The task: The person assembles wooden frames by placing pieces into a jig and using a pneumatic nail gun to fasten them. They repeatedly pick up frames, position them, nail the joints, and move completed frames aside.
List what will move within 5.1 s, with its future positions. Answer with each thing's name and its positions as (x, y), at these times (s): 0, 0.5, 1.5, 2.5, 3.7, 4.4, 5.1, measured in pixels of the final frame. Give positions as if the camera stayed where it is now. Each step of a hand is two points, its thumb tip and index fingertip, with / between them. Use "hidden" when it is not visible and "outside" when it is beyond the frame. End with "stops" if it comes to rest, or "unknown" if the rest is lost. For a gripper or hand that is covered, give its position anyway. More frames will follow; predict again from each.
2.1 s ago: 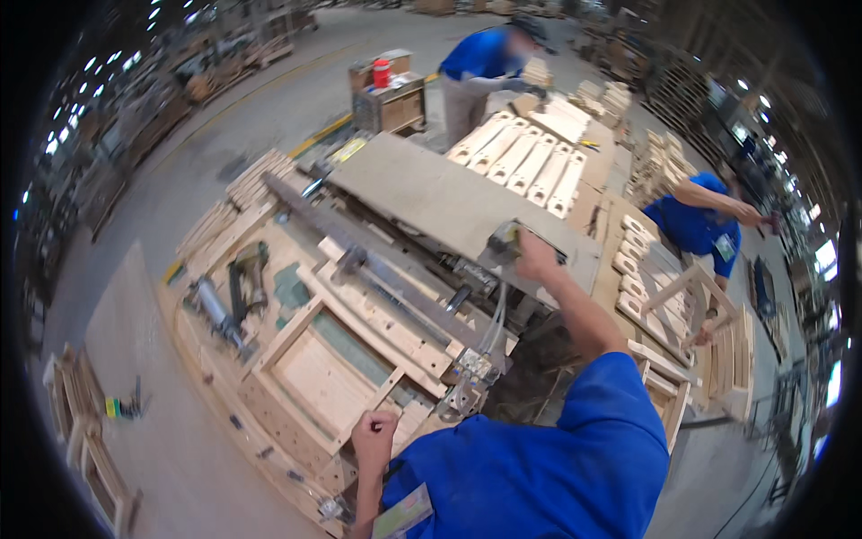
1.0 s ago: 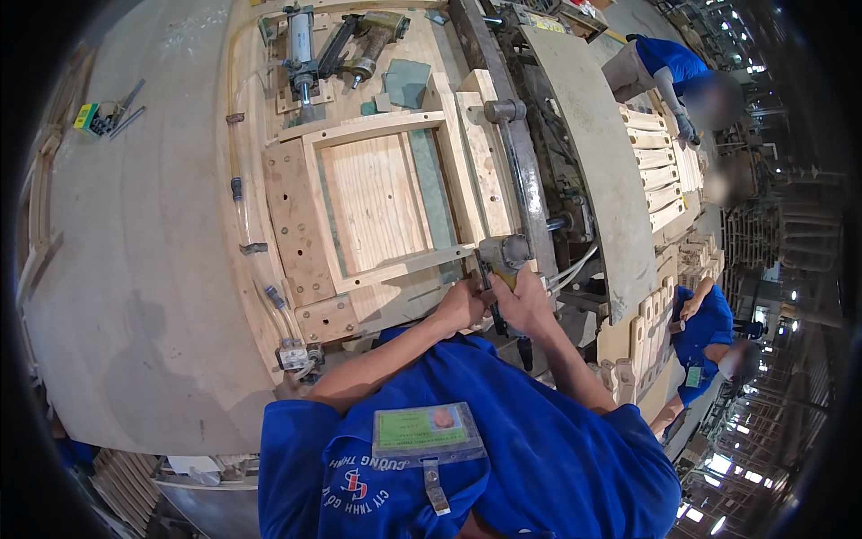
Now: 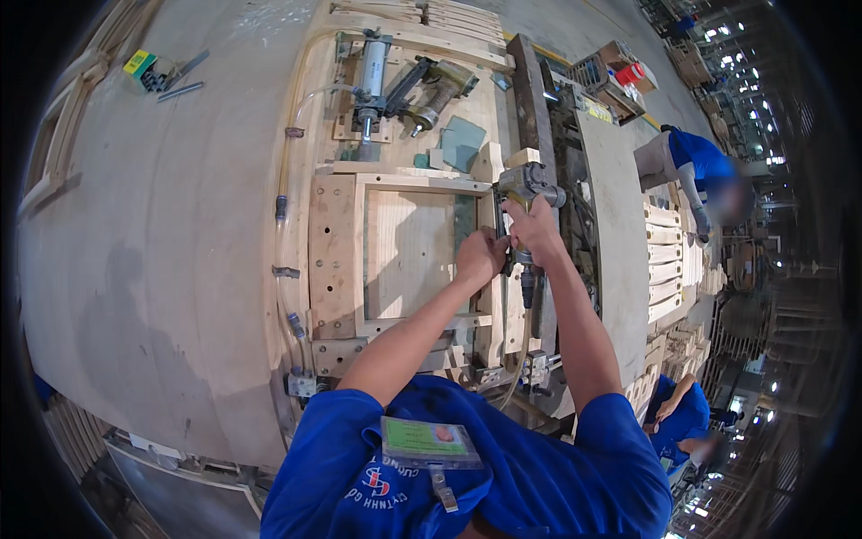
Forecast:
pneumatic nail gun with air hose: (523, 202) (457, 183) (422, 279) (465, 307) (623, 310) stops
wooden frame: (424, 253) (424, 253) (424, 253) (424, 253) (418, 249) (479, 254) (135, 314)
left hand: (507, 239)/(494, 243) (469, 209)/(461, 213) (448, 289)/(460, 288) (424, 343)/(424, 334) (431, 328)/(427, 308) (494, 307)/(475, 284) (185, 348)/(168, 343)
right hand: (501, 201)/(516, 206) (451, 201)/(458, 181) (428, 309)/(405, 277) (474, 330)/(468, 298) (527, 384)/(524, 371) (557, 370)/(556, 360) (507, 364)/(503, 354)

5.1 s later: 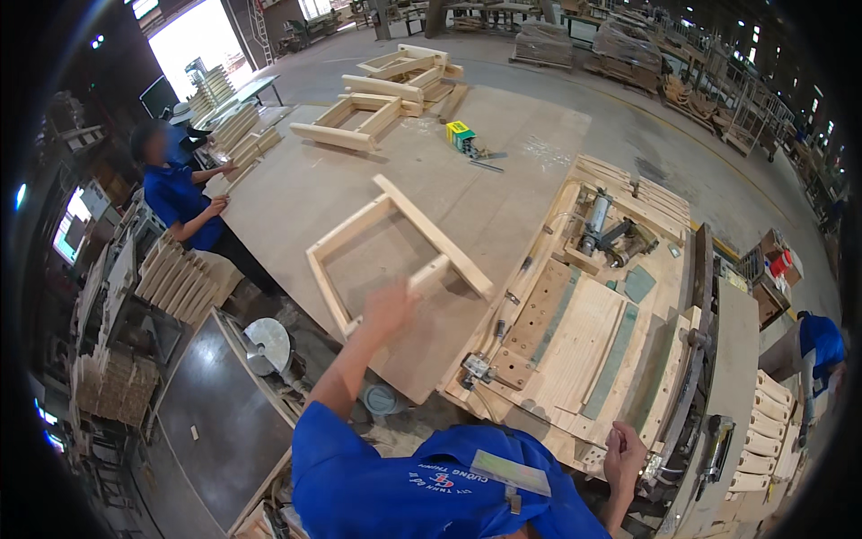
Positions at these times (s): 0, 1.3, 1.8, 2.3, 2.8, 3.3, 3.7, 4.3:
wooden frame: (388, 256) hidden hidden hidden (230, 368) stops
wooden frame: hidden outside outside (681, 512) (621, 343) (592, 341) stops
left hand: (415, 294)/(401, 286) (597, 473)/(601, 467) (587, 496)/(590, 490) (609, 526)/(630, 516) (587, 397)/(589, 387) (569, 393)/(566, 383) stops
right hand: (615, 434)/(614, 428) outside outside outside/(727, 532) (661, 360)/(679, 357) (627, 352)/(641, 352) (631, 341)/(640, 346) (624, 360)/(639, 352)

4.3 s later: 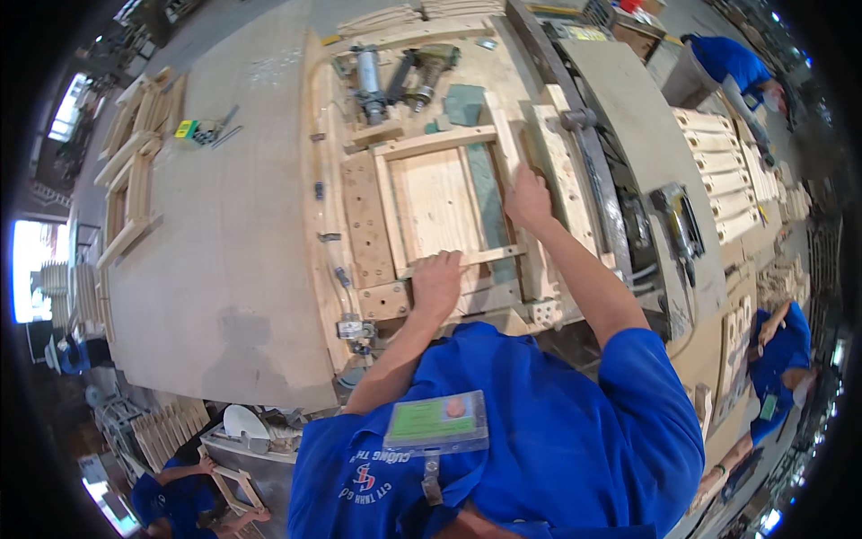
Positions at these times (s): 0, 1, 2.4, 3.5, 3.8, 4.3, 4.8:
pneumatic nail gun with air hose: (679, 225) (679, 225) (679, 225) (679, 225) (679, 225) (679, 225) (670, 209)
gray mallet: (585, 139) (585, 139) (561, 93) (534, 261) (580, 166) (552, 151) (551, 137)
left hand: (465, 272)/(456, 260) (478, 241)/(475, 236) (476, 226)/(471, 230) (481, 228)/(475, 234) (501, 236)/(490, 247) (493, 242)/(480, 253) (495, 237)/(482, 244)
right hand: (504, 190)/(515, 170) (621, 289)/(635, 270) (550, 146)/(548, 158) (548, 304)/(545, 314) (583, 223)/(583, 233) (573, 200)/(582, 188) (660, 216)/(678, 196)

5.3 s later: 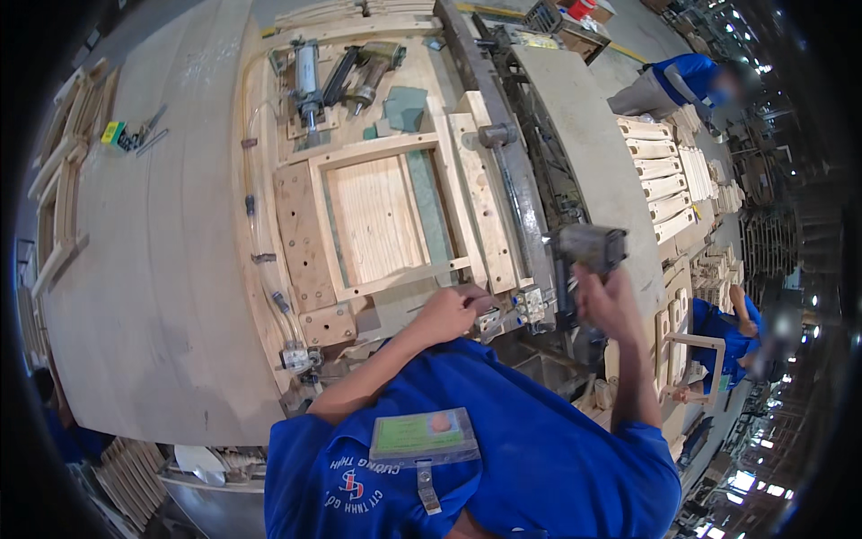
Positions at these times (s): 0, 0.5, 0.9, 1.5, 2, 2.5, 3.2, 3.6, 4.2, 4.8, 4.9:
pneumatic nail gun with air hose: (586, 263) (499, 281) (506, 275) (473, 140) (437, 133) (348, 145) (372, 189) (372, 268) (380, 268) (619, 209) (617, 212)
left hand: (487, 300)/(485, 298) (490, 298)/(490, 304) (496, 291)/(487, 304) (466, 171)/(464, 183) (444, 161)/(441, 170) (375, 160)/(379, 160) (399, 205)/(408, 205) (412, 271)/(422, 265) (411, 274)/(420, 271) (357, 342)/(344, 324) (367, 342)/(353, 324)
right hand: (575, 267)/(572, 265) (492, 284)/(498, 271) (495, 275)/(498, 268) (457, 140)/(467, 144) (427, 144)/(435, 138) (348, 162)/(336, 138) (369, 206)/(358, 179) (376, 287)/(359, 265) (385, 287)/(370, 263) (611, 217)/(623, 187) (613, 218)/(624, 188)

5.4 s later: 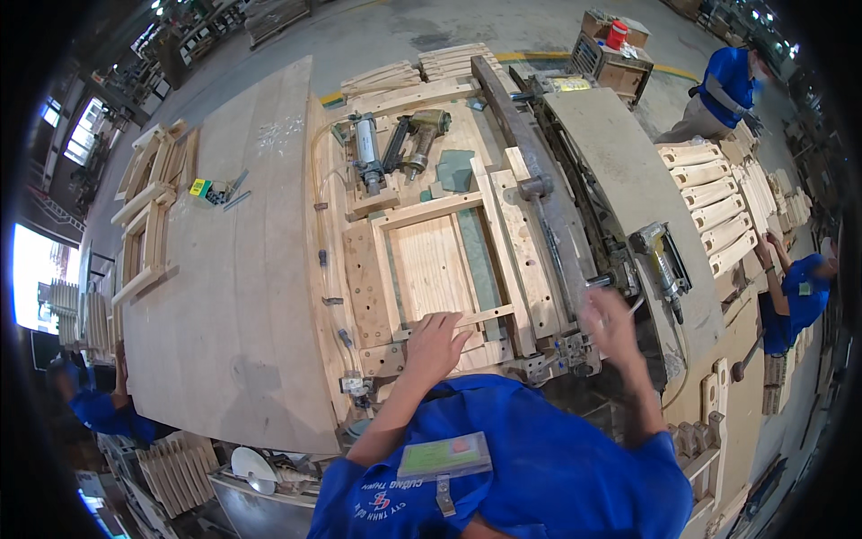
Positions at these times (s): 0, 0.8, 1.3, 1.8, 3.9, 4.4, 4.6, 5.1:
wooden frame: (444, 267) (453, 256) (310, 296) (187, 387) (232, 512) stops
wooden frame: (695, 465) (695, 465) hidden hidden (653, 344) (453, 256) (442, 261) (448, 264)
left hand: (468, 335)/(460, 316) (486, 313)/(479, 299) (388, 349)/(370, 336) (213, 378)/(207, 380) (532, 417)/(527, 400) (467, 316)/(459, 307) (453, 323)/(447, 314) (448, 333)/(443, 320)
right hand: (590, 314)/(593, 297) (588, 344)/(586, 338) (590, 328)/(587, 323) (556, 330)/(553, 320) (742, 322)/(748, 299) (511, 221)/(536, 212) (489, 232)/(511, 224) (472, 335)/(471, 312)

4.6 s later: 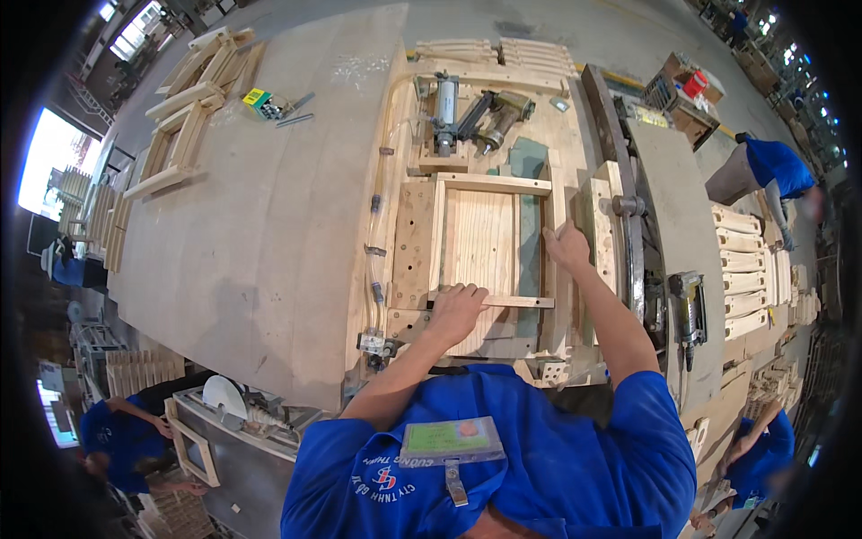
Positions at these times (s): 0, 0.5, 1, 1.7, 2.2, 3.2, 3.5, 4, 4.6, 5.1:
gray mallet: (630, 226) (630, 226) (630, 226) (617, 227) (632, 149) (571, 187) (722, 180) (594, 307) (606, 292) (602, 269)
left hand: (489, 306)/(485, 296) (483, 315)/(482, 301) (489, 298)/(487, 291) (509, 276)/(501, 276) (506, 277)/(498, 276) (507, 276)/(499, 274) (508, 276)/(500, 275) (503, 274)/(495, 277) (494, 278)/(487, 278) (501, 280)/(494, 280)
right hand: (545, 229)/(565, 227) (504, 324)/(509, 301) (540, 334)/(552, 311) (611, 280)/(626, 267) (633, 205)/(617, 208) (576, 225)/(568, 249) (693, 256)/(656, 270) (570, 359)/(555, 380) (578, 344)/(561, 363) (586, 311)/(573, 329)

